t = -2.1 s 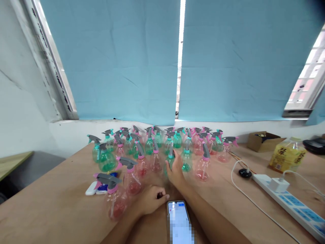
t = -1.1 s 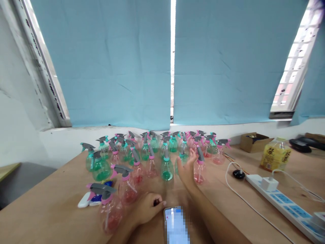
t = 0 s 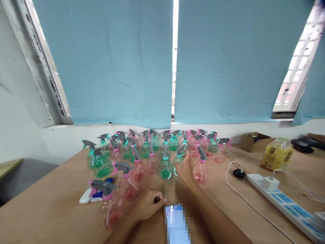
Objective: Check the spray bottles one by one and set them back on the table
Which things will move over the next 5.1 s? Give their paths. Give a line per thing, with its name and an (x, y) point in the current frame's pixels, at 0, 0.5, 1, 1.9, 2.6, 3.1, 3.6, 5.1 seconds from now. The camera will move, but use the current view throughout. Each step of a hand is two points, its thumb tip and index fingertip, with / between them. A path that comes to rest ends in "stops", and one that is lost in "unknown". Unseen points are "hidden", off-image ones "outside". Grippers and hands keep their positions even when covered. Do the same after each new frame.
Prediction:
green spray bottle with teal collar: (179, 164) (179, 171) (178, 177) (175, 186) (174, 186) (173, 186) (172, 185) (178, 165)
left hand: (166, 199)/(160, 207) (166, 197)/(161, 205) (163, 189)/(168, 183) (155, 179)/(161, 188) (158, 188)/(160, 192) (158, 188)/(160, 192) stops
right hand: (178, 162)/(184, 151) (177, 161)/(180, 159) (176, 163)/(176, 166) (172, 173)/(167, 170) (170, 175)/(165, 174) (169, 174)/(162, 171) (168, 173)/(161, 169) (176, 160)/(181, 152)

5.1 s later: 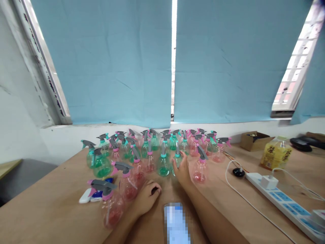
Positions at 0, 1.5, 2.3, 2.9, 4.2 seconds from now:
pink spray bottle with grey trigger head: (200, 169) (177, 184) (170, 184) (170, 183) (173, 184)
right hand: (175, 160)/(180, 151) (174, 171)/(169, 162) (168, 172)/(162, 170) (169, 172)/(164, 170) (170, 171)/(167, 165)

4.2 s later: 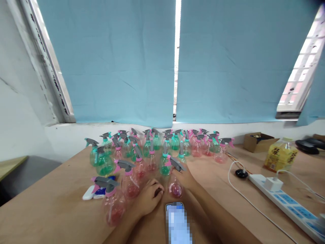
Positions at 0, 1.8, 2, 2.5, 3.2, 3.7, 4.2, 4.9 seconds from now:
pink spray bottle with grey trigger head: (175, 183) (198, 165) (197, 170) stops
pink spray bottle with grey trigger head: (115, 205) (143, 200) (149, 196) (168, 184) (175, 182) stops
left hand: (162, 191)/(165, 193) (142, 213)/(135, 197) unknown
right hand: (172, 170)/(169, 164) (186, 184)/(184, 176) (171, 185)/(169, 168) (161, 171)/(158, 167) (171, 171)/(168, 170) (171, 171)/(167, 169) (171, 171)/(168, 169) (170, 170)/(165, 164)

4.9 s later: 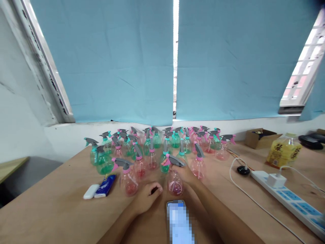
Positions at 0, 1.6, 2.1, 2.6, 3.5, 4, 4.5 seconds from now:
pink spray bottle with grey trigger head: (175, 181) (113, 207) stops
pink spray bottle with grey trigger head: (128, 181) (128, 181) (127, 179) (155, 170) (179, 182) stops
right hand: (171, 168)/(166, 163) (105, 193)/(108, 184) (127, 165)/(127, 168) (162, 147)/(163, 148) (174, 170)/(171, 168) (175, 171)/(170, 167) (174, 171)/(168, 166)

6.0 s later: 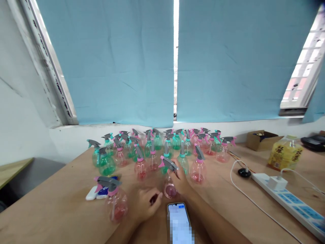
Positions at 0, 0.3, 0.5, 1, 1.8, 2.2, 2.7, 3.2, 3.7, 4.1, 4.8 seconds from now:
pink spray bottle with grey trigger head: (171, 183) (152, 182) (139, 186) (119, 182) stops
pink spray bottle with grey trigger head: (141, 168) (141, 168) (141, 168) (141, 168) (141, 168) (141, 168) (147, 173) (160, 180) (167, 183) (171, 184) (171, 185)
left hand: (161, 195)/(160, 202) (167, 211)/(169, 216) (168, 214)/(171, 218) (163, 199)/(165, 202) (145, 178)/(143, 178) (147, 176)/(133, 166) (150, 178)/(139, 167) (163, 187)/(157, 169) (163, 193)/(161, 176) (161, 189)/(161, 192) (162, 190)/(162, 194)
right hand: (168, 169)/(166, 164) (150, 177)/(147, 170) (139, 183)/(138, 172) (143, 179)/(140, 172) (160, 175)/(156, 170) (165, 178)/(161, 177) (164, 180)/(160, 178) (162, 175)/(161, 166) (162, 172)/(155, 168) (168, 174)/(161, 173) (168, 173)/(161, 173)

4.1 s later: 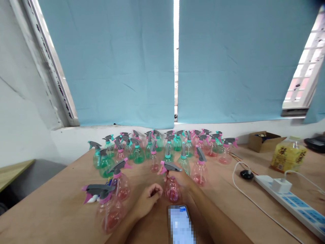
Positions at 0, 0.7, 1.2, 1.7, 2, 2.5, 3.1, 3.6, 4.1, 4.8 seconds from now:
pink spray bottle with grey trigger head: (173, 186) (173, 188) (175, 186) (174, 187) (172, 184) (157, 179) (138, 177) (138, 170) stops
pink spray bottle with grey trigger head: (154, 161) (154, 161) (154, 161) (154, 161) (154, 161) (154, 161) (154, 161) (154, 161) (157, 160) (163, 174)
left hand: (163, 192)/(163, 195) (164, 192)/(163, 197) (164, 193)/(163, 198) (164, 193)/(164, 199) (165, 193)/(164, 197) (163, 194)/(163, 202) (158, 190)/(159, 180) (159, 183)/(153, 169) (160, 148)/(157, 145) (164, 158)/(163, 160)
right hand: (169, 176)/(162, 175) (170, 175)/(162, 175) (173, 172)/(166, 171) (169, 175)/(165, 175) (168, 172)/(166, 164) (160, 177)/(156, 167) (152, 181)/(149, 170) (173, 181)/(168, 175) (177, 180)/(172, 174) (176, 179)/(174, 165)

